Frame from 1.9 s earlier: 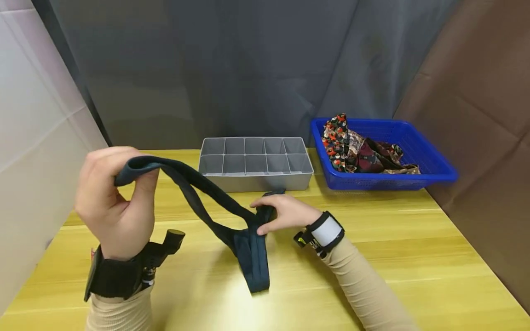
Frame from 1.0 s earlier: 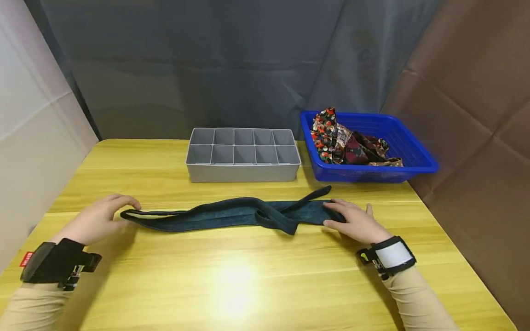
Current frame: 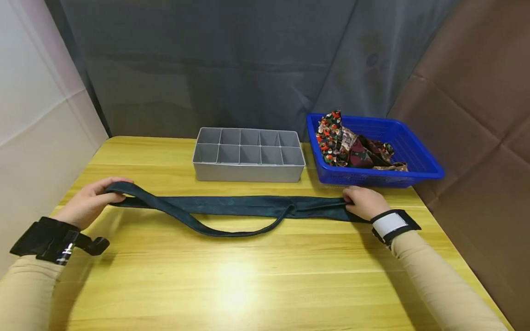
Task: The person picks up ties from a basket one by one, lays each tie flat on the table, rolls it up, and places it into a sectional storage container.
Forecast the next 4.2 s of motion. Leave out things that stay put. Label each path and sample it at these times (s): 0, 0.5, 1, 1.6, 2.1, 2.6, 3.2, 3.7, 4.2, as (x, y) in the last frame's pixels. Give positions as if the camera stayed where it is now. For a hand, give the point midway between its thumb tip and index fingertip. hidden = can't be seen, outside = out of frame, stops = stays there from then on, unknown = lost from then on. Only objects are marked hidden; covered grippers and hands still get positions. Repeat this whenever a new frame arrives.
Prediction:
dark teal necktie: (236, 206) (237, 218) (236, 215) (244, 212) (232, 213) (277, 211) (287, 211) (285, 210) (292, 211)
left hand: (135, 191) (127, 203) (125, 194) (130, 210) (114, 200) (160, 208) (171, 204) (165, 206) (160, 210)
right hand: (355, 206) (355, 201) (360, 210) (365, 198) (361, 202) (395, 206) (399, 205) (285, 208) (181, 223)

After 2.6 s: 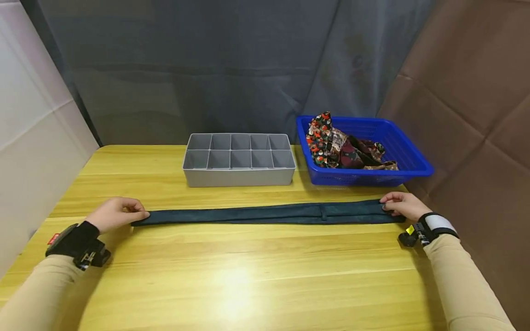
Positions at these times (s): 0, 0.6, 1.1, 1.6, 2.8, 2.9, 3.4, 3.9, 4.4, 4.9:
dark teal necktie: (269, 214) (279, 213) (276, 213) (284, 214) (303, 216) stops
left hand: (150, 216) (162, 211) (156, 213) (151, 217) (181, 212) (186, 213) (196, 218) (193, 213) (187, 215) (200, 198)
right hand: (387, 205) (391, 203) (276, 211) (172, 230) (200, 208) (203, 208) (208, 216) (208, 218) (206, 221) (210, 223)

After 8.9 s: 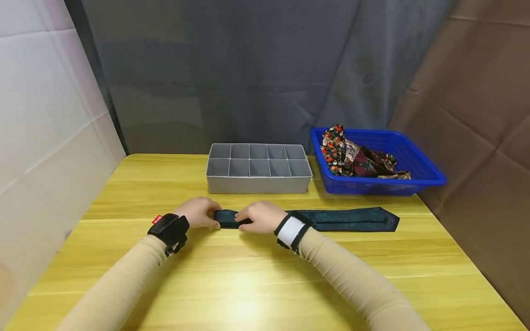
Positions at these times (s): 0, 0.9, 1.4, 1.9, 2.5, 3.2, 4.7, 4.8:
dark teal necktie: (315, 219) (299, 219) (321, 220) (315, 220) (312, 219) (304, 221) (271, 216) (271, 216)
left hand: (226, 220) (222, 204) (239, 214) (242, 217) (240, 211) (218, 208) (242, 218) (243, 218)
right hand: (242, 225) (230, 227) (250, 222) (249, 225) (247, 225) (235, 223) (302, 223) (301, 221)

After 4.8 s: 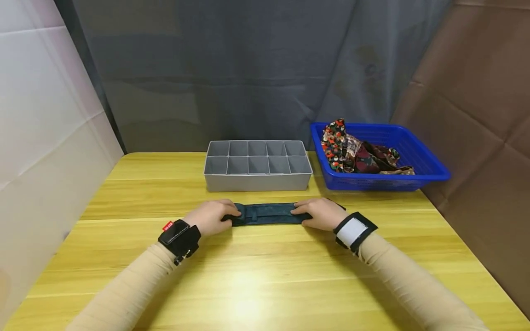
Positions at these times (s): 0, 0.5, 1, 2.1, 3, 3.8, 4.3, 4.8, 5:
dark teal necktie: (270, 214) (295, 209) (292, 208) (235, 206) (256, 203) (254, 209) (242, 206) (238, 201) (251, 199)
left hand: (241, 218) (241, 219) (239, 218) (228, 199) (265, 222) (248, 204) (235, 200) (240, 197) (254, 201)
right hand: (301, 219) (254, 223) (250, 223) (247, 223) (269, 215) (270, 218) (258, 218) (253, 217) (259, 219)

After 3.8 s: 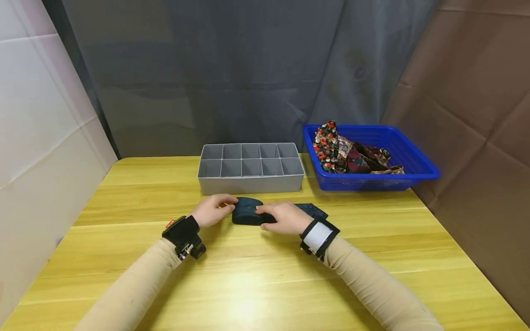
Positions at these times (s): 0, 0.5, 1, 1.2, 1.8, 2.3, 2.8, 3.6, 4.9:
dark teal necktie: (248, 211) (236, 207) (232, 203) (245, 201) (256, 201) (260, 204) (260, 205) (255, 201) (246, 209)
left hand: (242, 206) (228, 202) (233, 199) (247, 203) (265, 212) (263, 211) (260, 200) (264, 192) (245, 200)
right hand: (264, 219) (252, 219) (247, 218) (253, 220) (276, 206) (276, 201) (275, 193) (258, 184) (267, 189)

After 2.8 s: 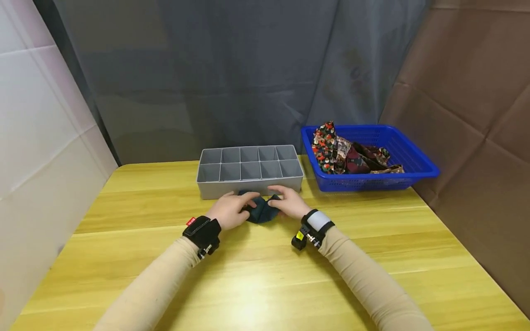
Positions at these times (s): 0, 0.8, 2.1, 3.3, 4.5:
dark teal necktie: (259, 208) (254, 204) (245, 212) (210, 166) (213, 171)
left hand: (259, 203) (262, 195) (244, 204) (218, 159) (218, 170)
right hand: (274, 196) (257, 187) (266, 192) (266, 195) (278, 182)

